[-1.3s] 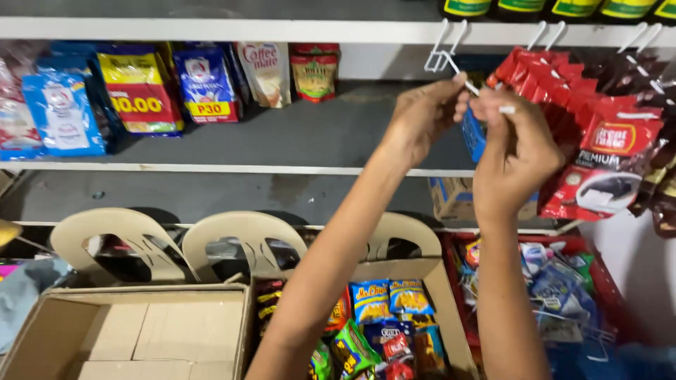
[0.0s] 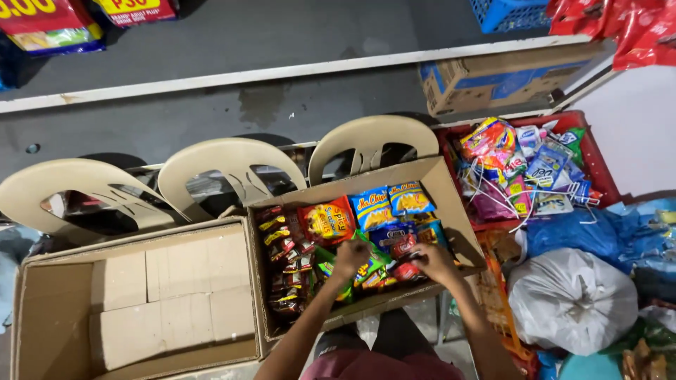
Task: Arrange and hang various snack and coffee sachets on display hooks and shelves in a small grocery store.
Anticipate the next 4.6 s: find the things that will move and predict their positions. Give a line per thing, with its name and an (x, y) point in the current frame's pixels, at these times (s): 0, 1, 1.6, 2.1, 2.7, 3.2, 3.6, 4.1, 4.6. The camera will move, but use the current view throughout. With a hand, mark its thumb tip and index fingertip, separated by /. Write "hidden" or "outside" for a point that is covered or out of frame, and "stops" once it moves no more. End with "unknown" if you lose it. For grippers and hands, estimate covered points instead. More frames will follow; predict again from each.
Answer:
red Great Taste coffee sachet: (407, 270) (392, 278) (396, 272) (453, 217) outside outside outside outside outside
left hand: (368, 249)/(368, 247) (389, 280)/(387, 274) (390, 266)/(388, 261) (444, 200)/(445, 195) outside outside outside outside (422, 105)/(421, 109)
right hand: (413, 260)/(413, 251) (398, 274)/(397, 270) (399, 252)/(399, 252) (461, 193)/(459, 191) outside outside outside outside (443, 103)/(440, 102)

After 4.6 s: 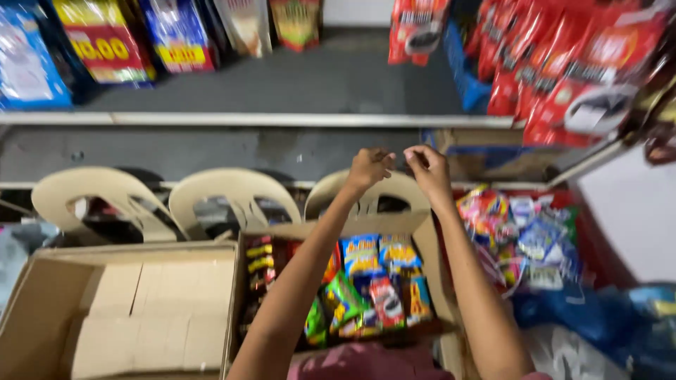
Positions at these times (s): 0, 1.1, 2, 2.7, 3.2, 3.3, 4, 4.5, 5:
red Great Taste coffee sachet: (387, 301) (374, 300) (380, 299) (377, 290) (358, 282) (359, 282) (384, 196) (452, 73) (445, 61)
left hand: (393, 156)/(393, 160) (369, 293)/(367, 290) (371, 282)/(374, 282) (373, 283)/(367, 288) (348, 269)/(353, 271) (347, 267)/(352, 272) (366, 176)/(371, 180) (432, 19)/(425, 38) (429, 2)/(420, 28)
right hand: (408, 155)/(407, 155) (376, 298)/(383, 294) (378, 287)/(380, 285) (383, 279)/(381, 280) (365, 270)/(362, 272) (365, 268)/(362, 269) (401, 182)/(395, 176) (497, 36)/(514, 18) (488, 18)/(493, 2)

